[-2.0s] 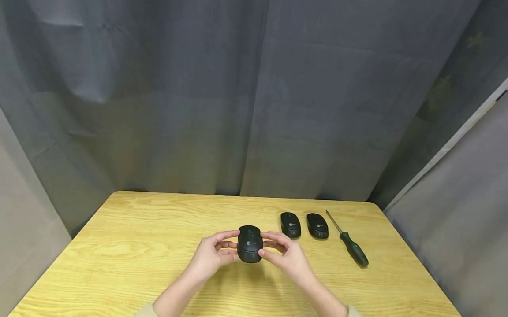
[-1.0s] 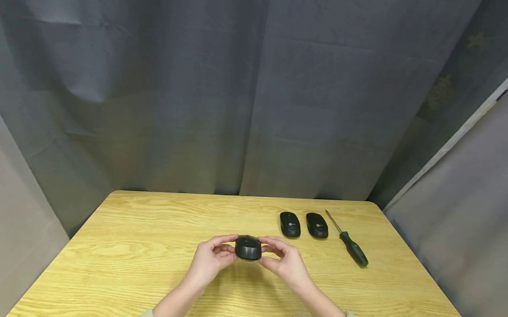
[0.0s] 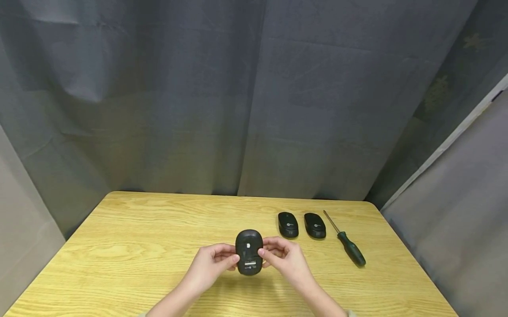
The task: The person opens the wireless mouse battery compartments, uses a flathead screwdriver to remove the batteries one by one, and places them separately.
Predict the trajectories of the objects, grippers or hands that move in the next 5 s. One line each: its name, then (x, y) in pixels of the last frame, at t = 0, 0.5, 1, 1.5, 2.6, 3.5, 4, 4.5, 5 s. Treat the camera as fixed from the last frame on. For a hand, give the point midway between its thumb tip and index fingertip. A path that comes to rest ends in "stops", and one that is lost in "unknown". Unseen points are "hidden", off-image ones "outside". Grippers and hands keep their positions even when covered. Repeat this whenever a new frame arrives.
black wireless mouse: (249, 252) (247, 258) (245, 265) (243, 267) (241, 271) (237, 274) (237, 273) (235, 272) (235, 270)
black battery cover: hidden (250, 240) (248, 246) (247, 248) (248, 231) stops
left hand: (248, 250) (245, 246) (246, 256) (245, 258) (244, 262) (240, 265) (240, 264) (238, 263) (237, 260)
right hand: (267, 244) (264, 245) (260, 249) (255, 247) (257, 226) (252, 224) (254, 226) (254, 228) (256, 221)

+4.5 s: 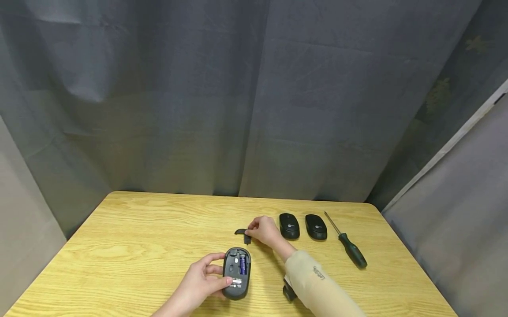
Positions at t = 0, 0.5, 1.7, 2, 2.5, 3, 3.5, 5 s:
black wireless mouse: (236, 273) (235, 271) (245, 276) (246, 282) (246, 288) (248, 278) (247, 264) (238, 257)
left hand: (239, 264) (238, 261) (246, 263) (249, 269) (250, 272) (251, 266) (249, 263) (242, 254)
right hand: (255, 229) (257, 222) (259, 249) (260, 255) (263, 263) (267, 258) (269, 252) (285, 238)

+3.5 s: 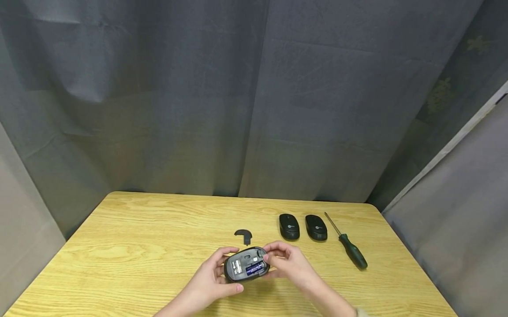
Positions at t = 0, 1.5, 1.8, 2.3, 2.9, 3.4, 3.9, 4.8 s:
black wireless mouse: (247, 265) (238, 258) (233, 258) (228, 258) (226, 258) (224, 258) stops
green-handled flathead screwdriver: (347, 242) (347, 242) (347, 242) (347, 242) (347, 242) (346, 241) (346, 241) (355, 235)
left hand: (249, 264) (242, 255) (238, 255) (233, 255) unknown
right hand: (269, 253) (285, 240) (309, 227) (340, 223) (351, 231) (350, 237) (349, 237) (357, 231)

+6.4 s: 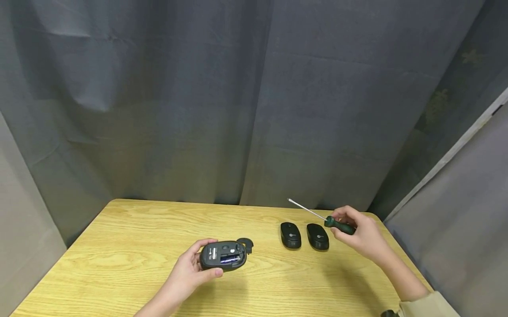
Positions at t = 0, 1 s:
green-handled flathead screwdriver: (330, 222) (304, 233)
right hand: (338, 222) (312, 234)

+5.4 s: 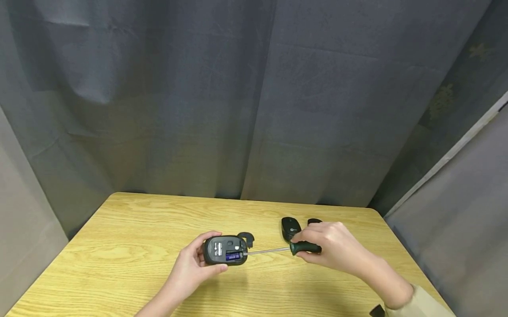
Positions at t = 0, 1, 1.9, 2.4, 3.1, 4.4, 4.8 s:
black wireless mouse: (225, 251) (227, 253) (226, 248) (230, 249) (228, 248) (229, 253) (237, 259)
green-handled flathead screwdriver: (290, 248) (285, 252) (285, 247) (283, 248) (289, 245) (291, 253) (284, 257)
left hand: (232, 248) (237, 251) (236, 247) (240, 249) (237, 247) (234, 251) (241, 255)

